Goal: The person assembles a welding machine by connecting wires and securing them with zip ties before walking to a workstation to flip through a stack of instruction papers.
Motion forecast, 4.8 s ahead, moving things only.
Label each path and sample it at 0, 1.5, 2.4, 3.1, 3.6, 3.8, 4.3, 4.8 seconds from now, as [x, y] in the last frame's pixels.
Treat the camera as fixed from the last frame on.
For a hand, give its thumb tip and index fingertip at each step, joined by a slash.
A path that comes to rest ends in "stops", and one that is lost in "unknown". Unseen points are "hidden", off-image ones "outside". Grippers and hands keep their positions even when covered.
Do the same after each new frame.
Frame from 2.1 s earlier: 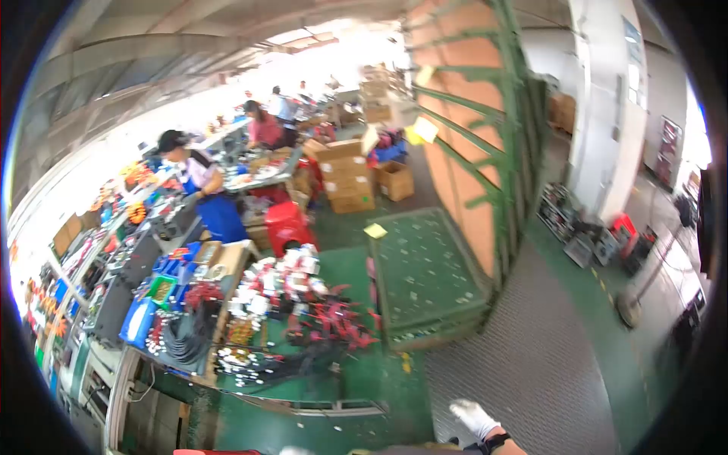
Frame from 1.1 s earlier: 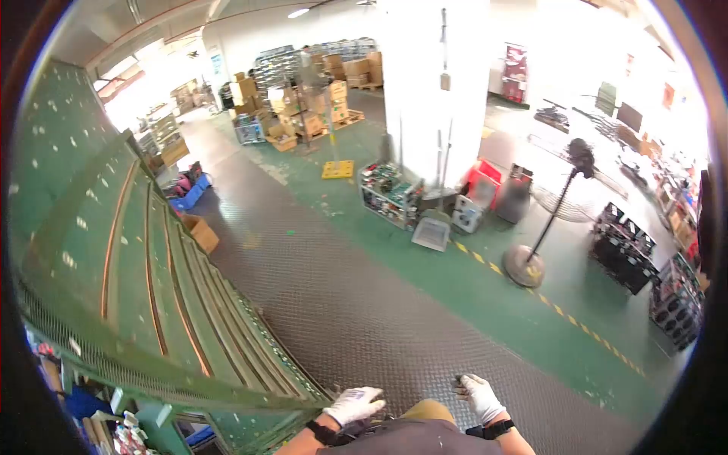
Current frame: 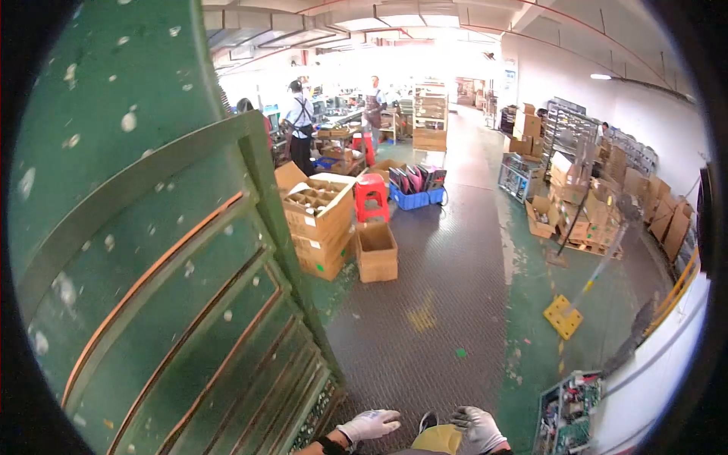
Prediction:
left hand: [397, 424]/[396, 414] [262, 228]/[259, 237] [197, 211]/[190, 216] [200, 211]/[195, 217] [203, 214]/[202, 217] [204, 209]/[204, 213] [202, 220]/[198, 228] [205, 211]/[204, 209]
right hand: [464, 409]/[456, 409] [288, 182]/[288, 184] [233, 187]/[231, 176] [220, 184]/[220, 185] [219, 182]/[220, 182] [220, 182]/[221, 182] [227, 181]/[222, 179] [211, 206]/[208, 205]

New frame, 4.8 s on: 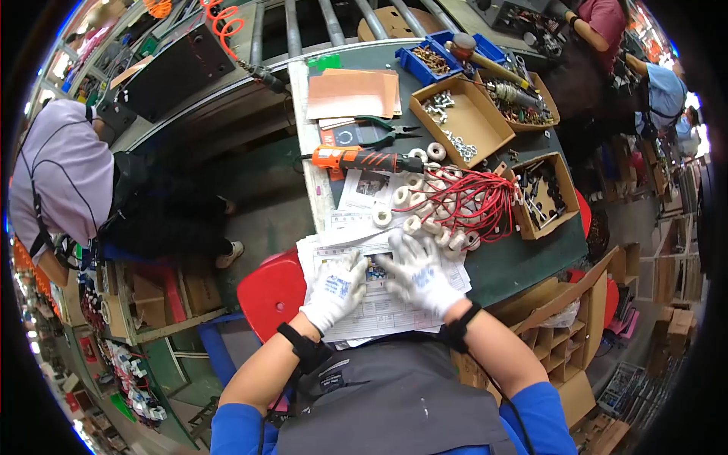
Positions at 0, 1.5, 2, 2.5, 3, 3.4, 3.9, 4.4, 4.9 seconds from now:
left hand: [360, 288]/[362, 263] [322, 265]/[323, 252] [348, 321]/[349, 300] [318, 242]/[318, 243] [313, 245]/[316, 247] [312, 245]/[316, 246] [353, 362]/[365, 348] [333, 294]/[310, 256] [339, 309]/[345, 282]
right hand: [393, 281]/[385, 253] [402, 300]/[401, 295] [402, 303]/[402, 294] [408, 313]/[408, 301] [407, 311]/[407, 301] [413, 303]/[409, 294] stops

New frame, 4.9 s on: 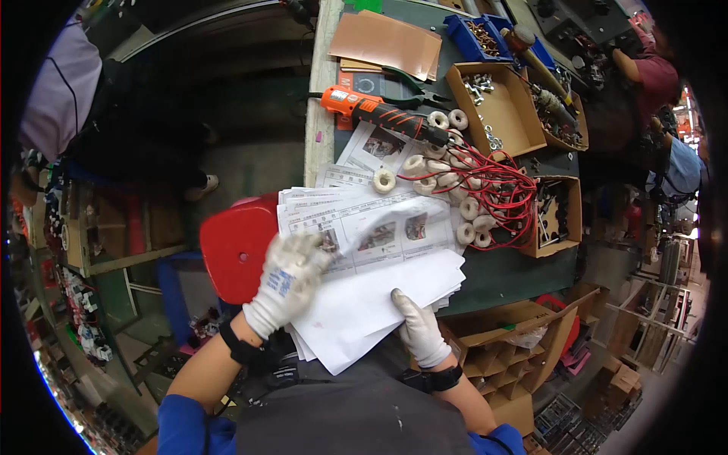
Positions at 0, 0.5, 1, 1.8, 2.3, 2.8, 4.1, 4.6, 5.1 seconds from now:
left hand: [312, 282]/[327, 252] [345, 346]/[348, 326] [311, 263]/[301, 225] [334, 300]/[309, 243] [343, 308]/[335, 288] [323, 292]/[334, 271] [315, 269]/[314, 249] [307, 294]/[309, 289] [316, 269]/[302, 224]

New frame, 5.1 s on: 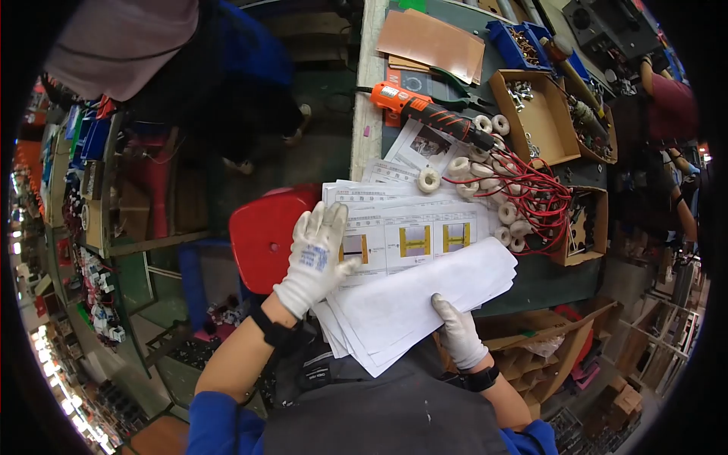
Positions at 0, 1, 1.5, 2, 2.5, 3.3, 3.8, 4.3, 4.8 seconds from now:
left hand: [359, 264]/[349, 218] [363, 264]/[365, 227] [380, 343]/[392, 306] [347, 239]/[346, 195] [373, 306]/[386, 270] [374, 298]/[372, 262] [379, 304]/[380, 272] stops
right hand: [437, 298]/[430, 287] [439, 302]/[433, 288] [452, 307]/[435, 294] [440, 299]/[437, 283] [439, 304]/[436, 285] [439, 299]/[436, 284] [436, 303]/[432, 289] [439, 295]/[439, 280] [438, 294]/[441, 278]

